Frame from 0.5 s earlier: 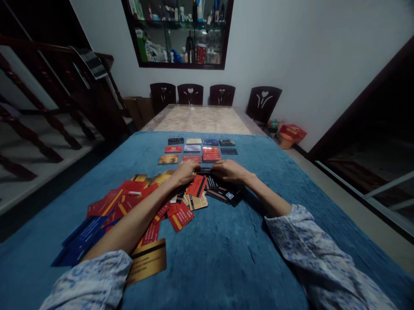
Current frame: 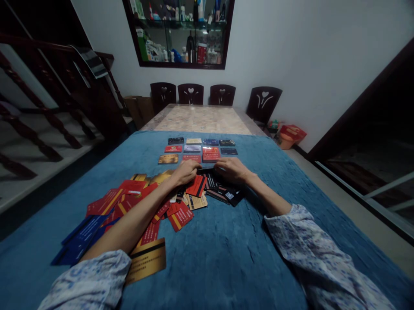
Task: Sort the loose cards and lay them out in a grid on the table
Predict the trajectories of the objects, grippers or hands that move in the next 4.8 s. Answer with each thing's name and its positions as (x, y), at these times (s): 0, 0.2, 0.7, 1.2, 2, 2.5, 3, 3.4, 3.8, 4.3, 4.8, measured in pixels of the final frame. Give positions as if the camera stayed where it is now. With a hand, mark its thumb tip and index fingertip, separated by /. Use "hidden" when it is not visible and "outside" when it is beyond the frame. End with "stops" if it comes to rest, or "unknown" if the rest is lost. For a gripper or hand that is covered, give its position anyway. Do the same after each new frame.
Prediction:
black card with white text: (205, 171) (206, 168) (207, 166) (205, 165) (206, 164) (205, 162) stops
left hand: (194, 170)/(202, 171) (197, 170)/(203, 171) (197, 167)/(200, 171) (194, 166)/(200, 161) (194, 167)/(200, 161) (193, 167)/(200, 160) (194, 171)/(200, 161) (194, 171)/(200, 162) (194, 171)/(201, 161) (194, 171)/(198, 165) (193, 170)/(197, 165)
right hand: (218, 167)/(215, 170) (217, 165)/(214, 167) (217, 163)/(213, 164) (216, 166)/(210, 161) (216, 168)/(207, 161) (215, 172)/(206, 159) (214, 171)/(208, 159) (213, 170)/(208, 160) (214, 171)/(207, 161) stops

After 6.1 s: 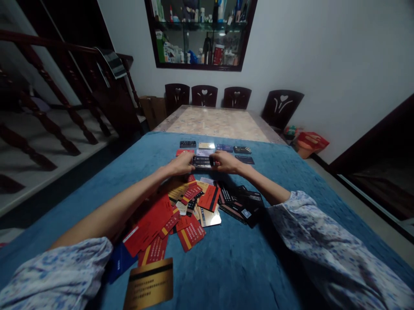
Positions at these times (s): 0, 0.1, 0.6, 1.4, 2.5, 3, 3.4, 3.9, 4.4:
black card with white text: (202, 161) (201, 160) (195, 155) (187, 145) stops
left hand: (192, 168)/(195, 163) (192, 167)/(195, 163) (186, 162)/(189, 159) (181, 153)/(183, 152) (181, 148)/(183, 145) (182, 149)/(182, 147) (181, 150)/(184, 147) (180, 149)/(185, 144) (180, 149)/(183, 141)
right hand: (212, 168)/(211, 164) (211, 168)/(210, 164) (205, 162)/(204, 158) (198, 152)/(197, 149) (197, 147)/(195, 143) (196, 147)/(193, 145) (197, 148)/(193, 145) (197, 147)/(193, 145) (197, 144)/(192, 139)

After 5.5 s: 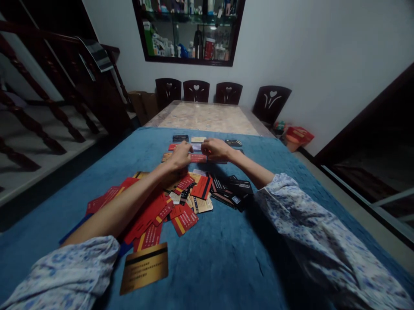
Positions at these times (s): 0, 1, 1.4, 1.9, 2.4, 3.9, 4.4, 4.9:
black card with white text: hidden (238, 183) (240, 183) (238, 183) (239, 183) (238, 177) (237, 176) (237, 174)
left hand: (189, 155)/(193, 154) (229, 187)/(232, 185) (231, 188)/(232, 188) (231, 187)/(231, 188) (232, 186)/(232, 187) (225, 177)/(234, 172) (222, 176)/(230, 172) (221, 179)/(230, 170)
right hand: (207, 153)/(203, 155) (245, 180)/(242, 180) (244, 190)/(241, 183) (245, 191)/(241, 183) (247, 187)/(243, 185) (252, 178)/(246, 171) (249, 181)/(243, 172) (249, 182)/(242, 170)

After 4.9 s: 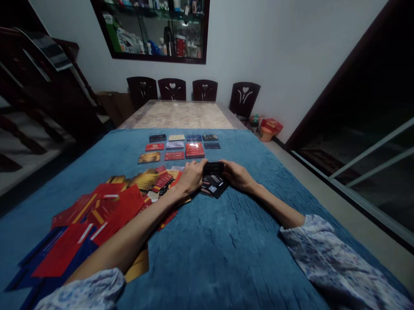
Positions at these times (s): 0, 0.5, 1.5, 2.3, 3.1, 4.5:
black card with white text: (214, 167) (214, 167) (213, 168) (209, 168) (198, 165) (173, 158)
left hand: (199, 173)/(207, 164) (201, 175)/(209, 161) (201, 175)/(206, 162) (198, 174)/(202, 166) (188, 172)/(192, 163) (162, 165)/(166, 158)
right hand: (225, 173)/(217, 162) (223, 174)/(218, 159) (221, 175)/(217, 162) (217, 175)/(212, 163) (208, 172)/(202, 159) (182, 164)/(178, 155)

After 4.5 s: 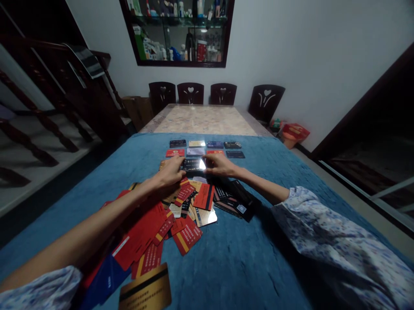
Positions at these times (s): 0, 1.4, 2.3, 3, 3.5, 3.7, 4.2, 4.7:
black card with white text: (194, 164) (179, 146) stops
left hand: (183, 172)/(187, 164) (172, 154)/(174, 150) (171, 149)/(172, 148) (172, 149)/(171, 148) (173, 149)/(171, 148) (173, 149)/(172, 147) (172, 149)/(172, 146) (168, 150)/(170, 143)
right hand: (204, 172)/(199, 161) (190, 152)/(187, 148) (187, 146)/(185, 143) (188, 146)/(184, 144) (189, 145)/(185, 144) (188, 146)/(185, 144) (188, 146)/(185, 145) (188, 143)/(186, 141)

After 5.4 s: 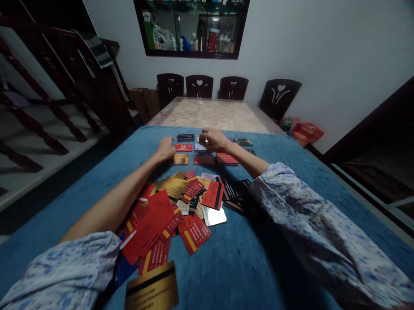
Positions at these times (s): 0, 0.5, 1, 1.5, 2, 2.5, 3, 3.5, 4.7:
black card with white text: hidden hidden hidden (241, 185) (245, 188) (245, 191) (245, 190) (249, 190) (250, 177)
left hand: (173, 149)/(174, 141) (184, 157)/(188, 150) (208, 170)/(216, 164) (228, 185)/(236, 182) (236, 190)/(247, 187) (241, 193)/(246, 187) (236, 192)/(245, 188) (236, 188)/(248, 187) (235, 181)/(243, 174)
right hand: (202, 141)/(200, 144) (216, 155)/(215, 159) (234, 172)/(233, 175) (250, 186)/(249, 187) (252, 193)/(251, 188) (246, 203)/(251, 191) (252, 200)/(254, 196) (262, 195)/(261, 198) (260, 183)/(255, 173)

